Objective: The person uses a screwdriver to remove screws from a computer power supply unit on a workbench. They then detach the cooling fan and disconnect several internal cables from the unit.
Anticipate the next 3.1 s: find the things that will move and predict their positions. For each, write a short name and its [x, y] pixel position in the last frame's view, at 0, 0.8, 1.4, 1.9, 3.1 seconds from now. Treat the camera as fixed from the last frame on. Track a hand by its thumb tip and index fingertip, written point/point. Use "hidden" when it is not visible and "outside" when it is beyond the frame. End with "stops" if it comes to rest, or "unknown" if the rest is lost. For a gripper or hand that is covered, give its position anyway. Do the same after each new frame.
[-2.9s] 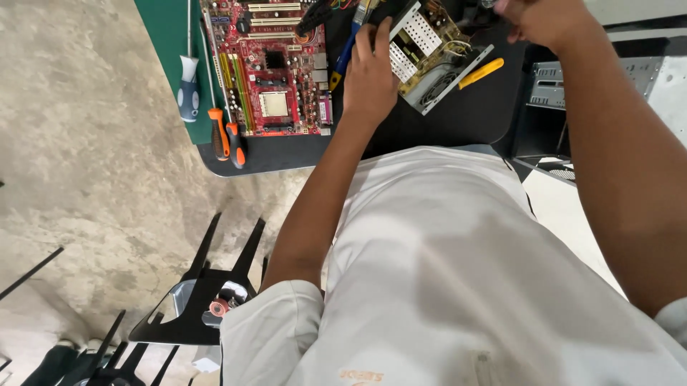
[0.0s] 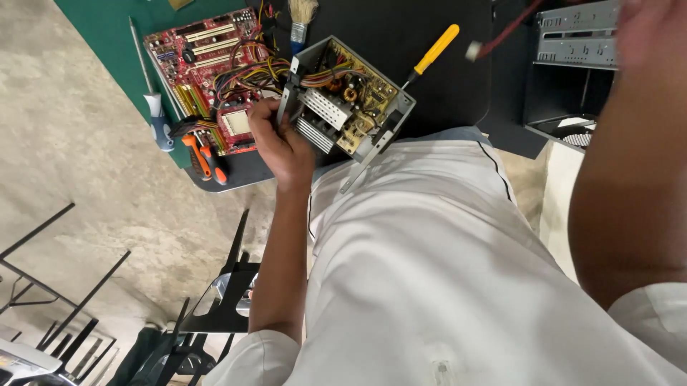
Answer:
open power supply unit with cables: [346, 99] [354, 128] [380, 116] [380, 113] [371, 107]
yellow-handled screwdriver: [429, 59] [429, 59] [429, 59] [429, 59] outside
left hand: [278, 122]/[279, 107] [286, 142]/[292, 122] [329, 111]/[349, 90] [345, 95]/[360, 86] [226, 135]/[231, 130]

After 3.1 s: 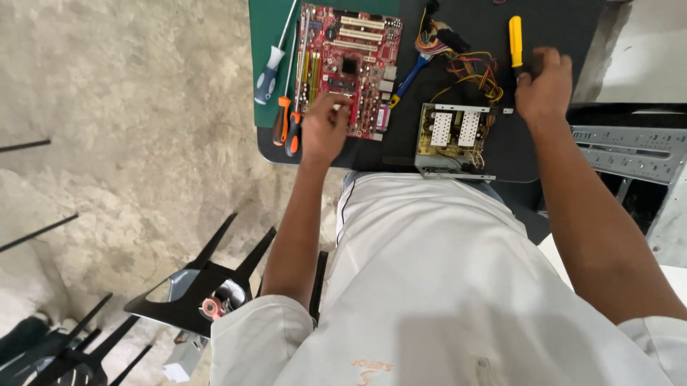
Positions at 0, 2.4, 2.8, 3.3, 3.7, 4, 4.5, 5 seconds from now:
small grey and yellow transformer with blue wires: hidden hidden [449, 153] [435, 155] [438, 149] [423, 155] [424, 154] [424, 162]
left hand: [340, 107]/[349, 104] [312, 134]/[317, 132] [366, 160]/[373, 146] [444, 171]/[451, 149] [447, 156]/[450, 144] [439, 173]/[439, 153] [431, 172]/[440, 146] [424, 174]/[442, 156]

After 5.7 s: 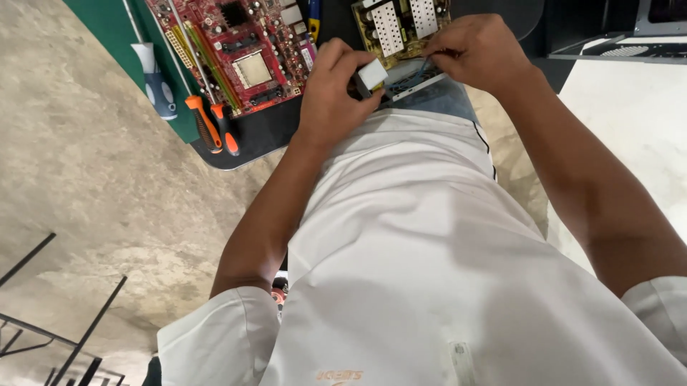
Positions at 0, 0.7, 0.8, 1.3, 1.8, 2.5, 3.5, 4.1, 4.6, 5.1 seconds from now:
small grey and yellow transformer with blue wires: [370, 77] [363, 69] [364, 70] [361, 67] [362, 64] [365, 65] [370, 66] [371, 69] [370, 62] [349, 44]
left hand: [383, 84]/[372, 57] [370, 74]/[360, 54] [369, 75]/[361, 54] [369, 74]/[356, 53] [374, 76]/[361, 51] [376, 79]/[361, 53] [375, 81]/[365, 54] [376, 82]/[368, 56] [383, 78]/[368, 50] [366, 55]/[341, 38]
right hand: [431, 54]/[427, 53] [440, 49]/[423, 56] [438, 47]/[422, 56] [424, 58]/[413, 56] [409, 47]/[415, 53] [417, 54]/[417, 50] [419, 49]/[415, 51] [418, 48]/[425, 51] [440, 55]/[435, 53] [417, 57]/[424, 55]

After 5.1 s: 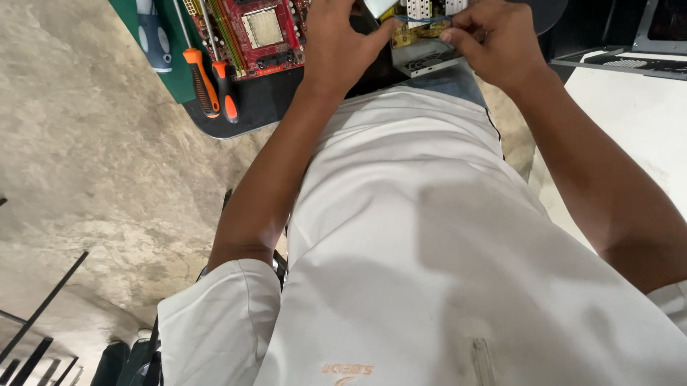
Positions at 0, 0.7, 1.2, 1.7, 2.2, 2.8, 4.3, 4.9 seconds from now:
small grey and yellow transformer with blue wires: [376, 6] [390, 15] [402, 21] [405, 22] [407, 23] [405, 26] [419, 48] [455, 89]
left hand: [396, 19]/outside [413, 24]/[390, 7] unknown
right hand: [443, 32]/[451, 30] [476, 62]/[464, 58] [450, 67]/[450, 52] unknown

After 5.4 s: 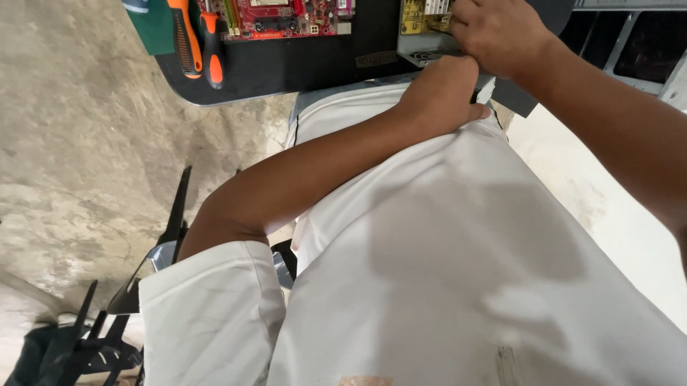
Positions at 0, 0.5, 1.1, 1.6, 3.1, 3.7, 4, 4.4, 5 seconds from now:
small grey and yellow transformer with blue wires: [483, 92] [485, 90] [510, 70] [501, 68] [475, 24] outside [456, 15] [436, 17] [426, 8]
left hand: [488, 115]/[462, 97] [504, 109]/[470, 99] [531, 85]/[491, 83] [524, 85]/[487, 72] [481, 34]/outside [454, 14]/outside [429, 13]/outside [435, 4]/outside [438, 18]/outside
right hand: [476, 34]/[461, 32] [466, 33]/[457, 34] [483, 20]/[464, 17] [457, 23]/[469, 26] [533, 7]/outside [485, 24]/outside [471, 33]/outside [427, 38]/outside [432, 19]/outside

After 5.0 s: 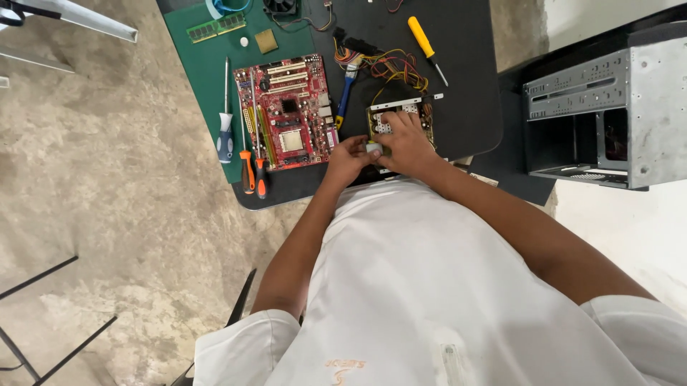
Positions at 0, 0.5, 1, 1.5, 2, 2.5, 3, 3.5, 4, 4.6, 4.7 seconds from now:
left hand: [382, 152]/[367, 137] [377, 144]/[363, 133] [379, 145]/[362, 133] [381, 143]/[361, 127] [383, 141]/[362, 126] [386, 153]/[368, 130] [387, 145]/[368, 154] [377, 137]/[371, 150] [381, 149]/[372, 126] [387, 140]/[370, 126] [388, 140]/[370, 125]
right hand: [374, 154]/[376, 139] [377, 150]/[375, 136] [378, 148]/[375, 134] [405, 121]/[404, 115] [474, 117]/[473, 113] [495, 135]/[493, 131] [473, 136]/[470, 131] [464, 133]/[461, 129] [445, 131]/[442, 127] [455, 137]/[452, 133] [456, 139]/[453, 134]

